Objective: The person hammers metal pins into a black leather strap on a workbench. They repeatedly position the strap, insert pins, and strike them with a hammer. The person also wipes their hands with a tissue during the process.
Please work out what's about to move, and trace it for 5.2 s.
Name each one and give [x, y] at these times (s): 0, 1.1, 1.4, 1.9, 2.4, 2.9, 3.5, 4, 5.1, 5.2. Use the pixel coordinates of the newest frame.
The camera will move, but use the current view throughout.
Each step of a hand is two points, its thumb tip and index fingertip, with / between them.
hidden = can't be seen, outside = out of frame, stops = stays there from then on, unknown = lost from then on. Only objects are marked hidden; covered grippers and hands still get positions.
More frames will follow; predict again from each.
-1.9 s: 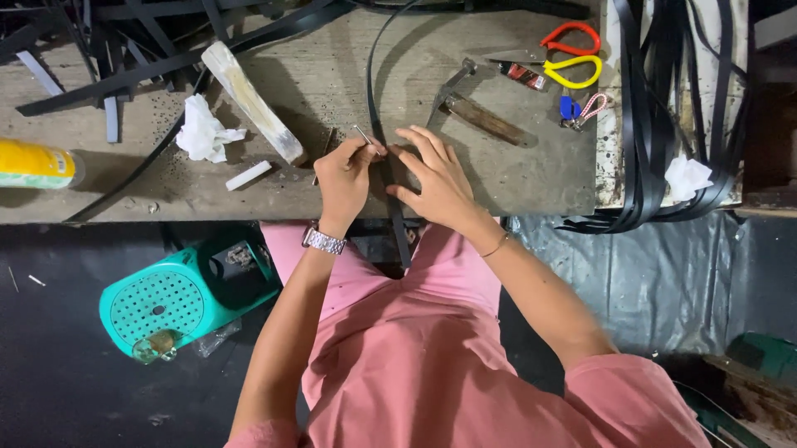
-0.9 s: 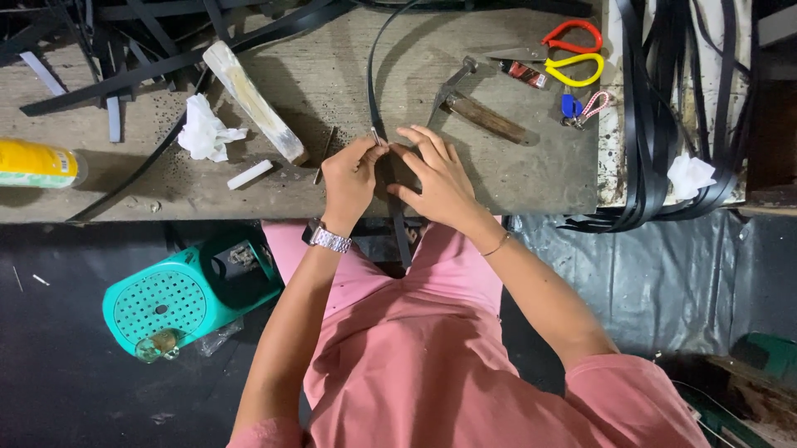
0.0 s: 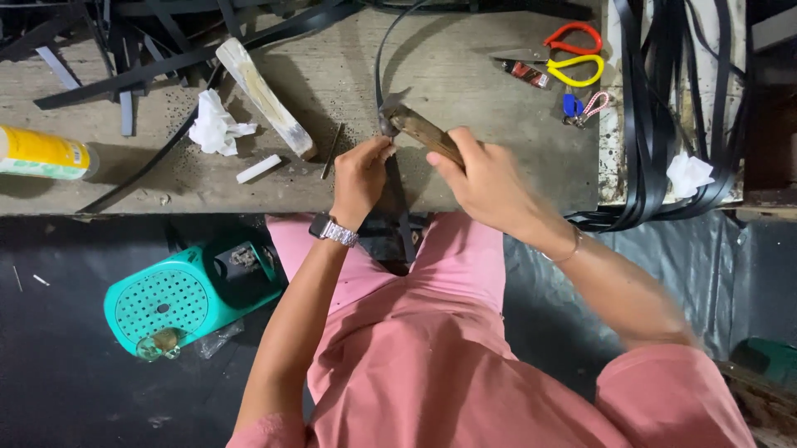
wooden-handled hammer: [423, 132] [463, 113] stops
thin silver metal punch: [390, 147] [358, 123] [370, 201] [394, 239] [386, 241] [386, 247] [395, 250] [373, 164] [382, 150] [382, 149]
long black leather strap: [380, 106] [380, 117] [384, 121] [380, 131] [377, 131] [373, 135] [391, 136] stops
left hand: [389, 144]/[393, 140] [358, 124]/[369, 125] [371, 208]/[378, 223] [394, 236]/[404, 239] [386, 243]/[396, 249] [386, 248]/[397, 255] [396, 254]/[401, 261] [372, 162]/[375, 157] [379, 151]/[386, 150] [379, 151]/[386, 149]
right hand: [434, 158]/[444, 146] [391, 179]/[408, 123] [391, 178]/[408, 128] [401, 180]/[384, 158] [409, 180]/[401, 147] [416, 200]/[410, 191] [387, 199]/[384, 142] [388, 216]/[381, 140] [389, 214]/[382, 134] [389, 214]/[383, 134]

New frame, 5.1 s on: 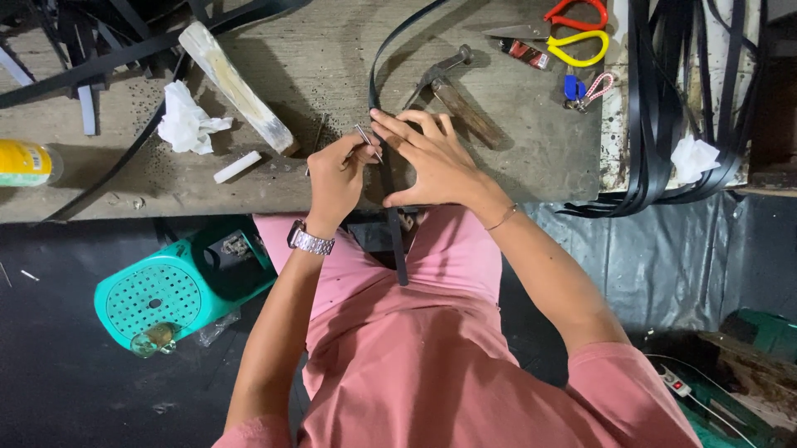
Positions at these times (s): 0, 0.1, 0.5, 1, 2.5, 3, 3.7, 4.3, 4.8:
wooden-handled hammer: [458, 105] [458, 105] [458, 105] [458, 105] [481, 108] [479, 105] [479, 105] [479, 105] [466, 119]
thin silver metal punch: [370, 143] [370, 143] [370, 144] [380, 149] [389, 155] [376, 152] [367, 129] [376, 134] [380, 135]
left hand: [368, 144]/[375, 143] [368, 144]/[375, 142] [371, 145]/[377, 143] [377, 150]/[382, 151] [383, 155]/[386, 164] [374, 147]/[376, 156] [369, 129]/[377, 132] [370, 144]/[382, 136] [370, 143]/[384, 141]
right hand: [380, 211]/[370, 125] [380, 211]/[371, 125] [379, 212]/[371, 125] [381, 211]/[371, 124] [484, 128]/[501, 118] [380, 183]/[382, 137] [384, 182]/[387, 140] [453, 116]/[466, 95] [461, 148]/[476, 156]

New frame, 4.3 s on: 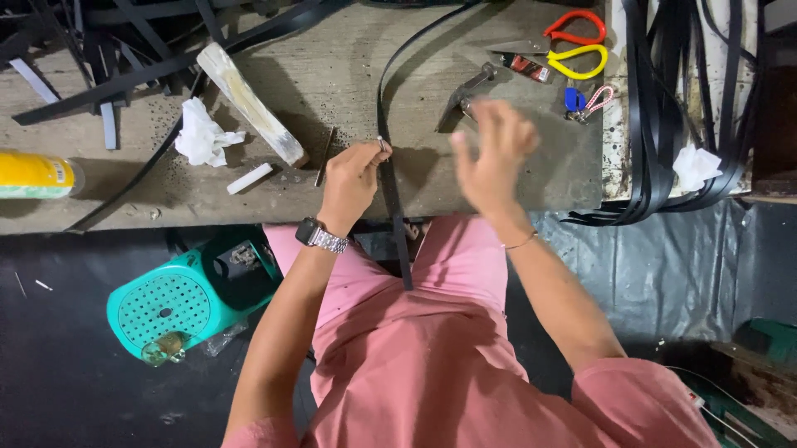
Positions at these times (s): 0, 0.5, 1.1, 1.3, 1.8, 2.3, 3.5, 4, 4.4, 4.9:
wooden-handled hammer: [479, 115] [469, 130] [440, 138] [482, 103] [482, 107] [482, 107] [464, 109] [426, 143] [480, 106] [483, 114]
thin silver metal punch: [382, 146] [386, 146] [386, 150] [386, 145] [370, 142] [370, 140] [386, 143] [388, 145] [385, 142] [345, 145]
left hand: [376, 155]/[388, 147] [376, 154]/[390, 152] [382, 153]/[390, 156] [380, 152]/[388, 155] [367, 142]/[374, 148] [369, 141]/[376, 143] [374, 154]/[386, 148] [375, 151]/[385, 154] [378, 151]/[386, 148] [348, 145]/[362, 150]
right hand: [456, 128]/[469, 107] [464, 158]/[479, 165] [443, 160]/[462, 156] [480, 118]/[497, 106] [383, 176]/[384, 131] [386, 188]/[384, 138] [465, 135]/[479, 138] [429, 171]/[452, 167] [482, 129]/[495, 110] [378, 188]/[408, 138]

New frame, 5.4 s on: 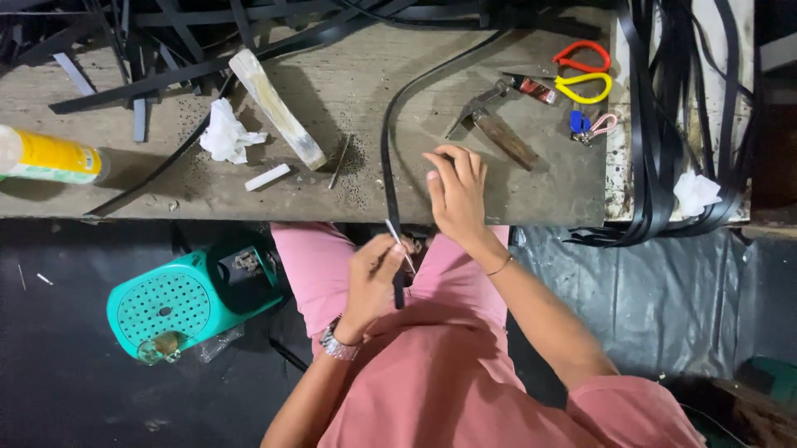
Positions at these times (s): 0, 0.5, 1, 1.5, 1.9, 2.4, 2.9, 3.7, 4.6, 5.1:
thin silver metal punch: [400, 246] [384, 251] [412, 270] [399, 229] [398, 229] [406, 235] [413, 238] [365, 200] [386, 168] [389, 170]
long black leather strap: [385, 149] [387, 154] [419, 155] [400, 148] [399, 147] [399, 142] [394, 140] stops
left hand: [402, 245]/[412, 250] [384, 249]/[398, 260] [413, 278]/[414, 290] [399, 231]/[407, 234] [398, 234]/[408, 236] [406, 236]/[415, 239] [414, 241]/[421, 251] [367, 202]/[376, 201] [384, 168]/[390, 168] [385, 171]/[392, 170]
right hand: [431, 171]/[424, 158] [408, 282]/[399, 272] [424, 118]/[417, 119] [401, 159]/[406, 160] [389, 164]/[407, 146] [396, 202]/[389, 152] [393, 207]/[385, 142] [399, 220]/[385, 154] [395, 211]/[389, 152] [395, 210]/[389, 151]

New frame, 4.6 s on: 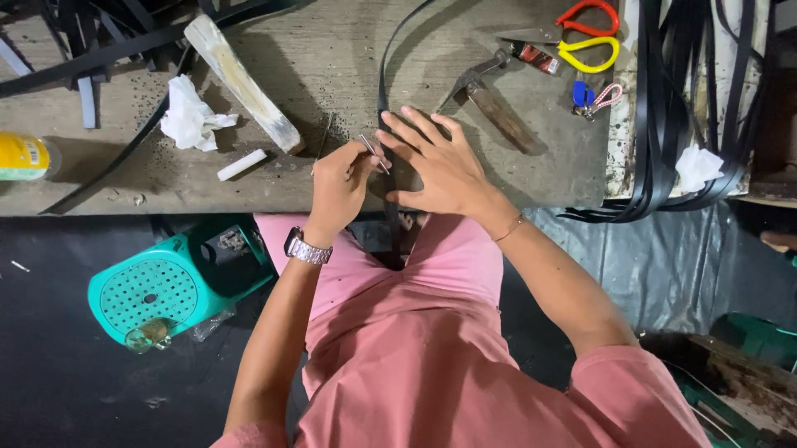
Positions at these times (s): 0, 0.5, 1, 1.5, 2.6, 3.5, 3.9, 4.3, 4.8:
wooden-handled hammer: [491, 105] [491, 105] [491, 105] [488, 104] [476, 149] [502, 116] [502, 116] [496, 115] [463, 151]
thin silver metal punch: [375, 154] [378, 155] [381, 158] [388, 163] [394, 166] [371, 138] [377, 142] [388, 151] [390, 149]
left hand: [373, 154]/[379, 154] [374, 156]/[382, 156] [379, 160]/[388, 160] [375, 168]/[390, 169] [377, 167]/[392, 174] [367, 136]/[378, 140] [373, 140]/[383, 139] [378, 153]/[389, 155] [375, 154]/[392, 154]
right hand: [386, 198]/[377, 134] [386, 198]/[377, 134] [389, 198]/[376, 132] [483, 117]/[502, 102] [455, 161]/[481, 142] [385, 192]/[388, 139] [384, 192]/[389, 140] [485, 127]/[515, 101] [448, 174]/[476, 188]

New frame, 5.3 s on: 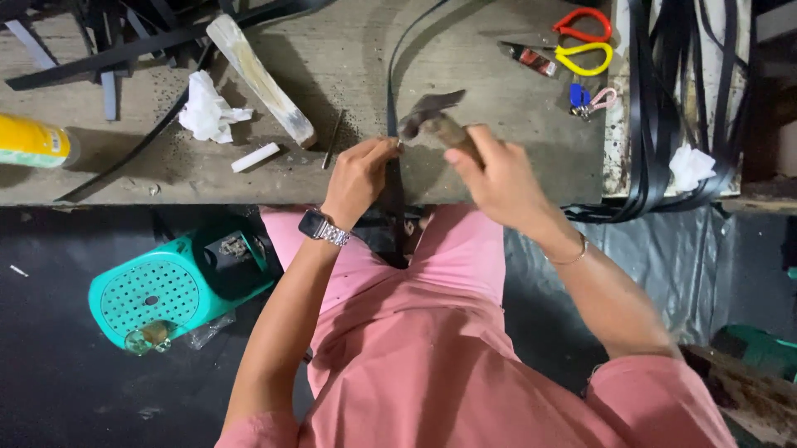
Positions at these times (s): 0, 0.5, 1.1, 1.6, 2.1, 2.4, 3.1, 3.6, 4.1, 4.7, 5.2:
wooden-handled hammer: [453, 134] [498, 104] [498, 104] [498, 104] [498, 104] [497, 101] [474, 130] [487, 101] stops
thin silver metal punch: [398, 146] [398, 141] [377, 124] [378, 123] [391, 130] [396, 131] [397, 131] [397, 128] [355, 96] [387, 230] [368, 242]
long black leather strap: [391, 117] [391, 117] [392, 109] [392, 109] [392, 108] [392, 108] [392, 108] [392, 108] [390, 109] [376, 118] [378, 137]
left hand: [384, 149]/[397, 153] [387, 146]/[396, 147] [373, 124]/[383, 130] [375, 125]/[385, 130] [379, 139]/[391, 137] [381, 134]/[394, 141] [386, 133]/[392, 141] [385, 134]/[393, 140] [354, 100]/[368, 108] [386, 226]/[397, 240] [365, 240]/[379, 260]
right hand: [448, 153]/[457, 142] [416, 146]/[418, 109] [389, 179]/[392, 119] [390, 179]/[394, 125] [399, 170]/[403, 123] [499, 119]/[518, 108] [472, 156]/[481, 155] [487, 113]/[500, 96] [391, 168]/[421, 121] [423, 157]/[414, 134] [389, 235]/[378, 234]

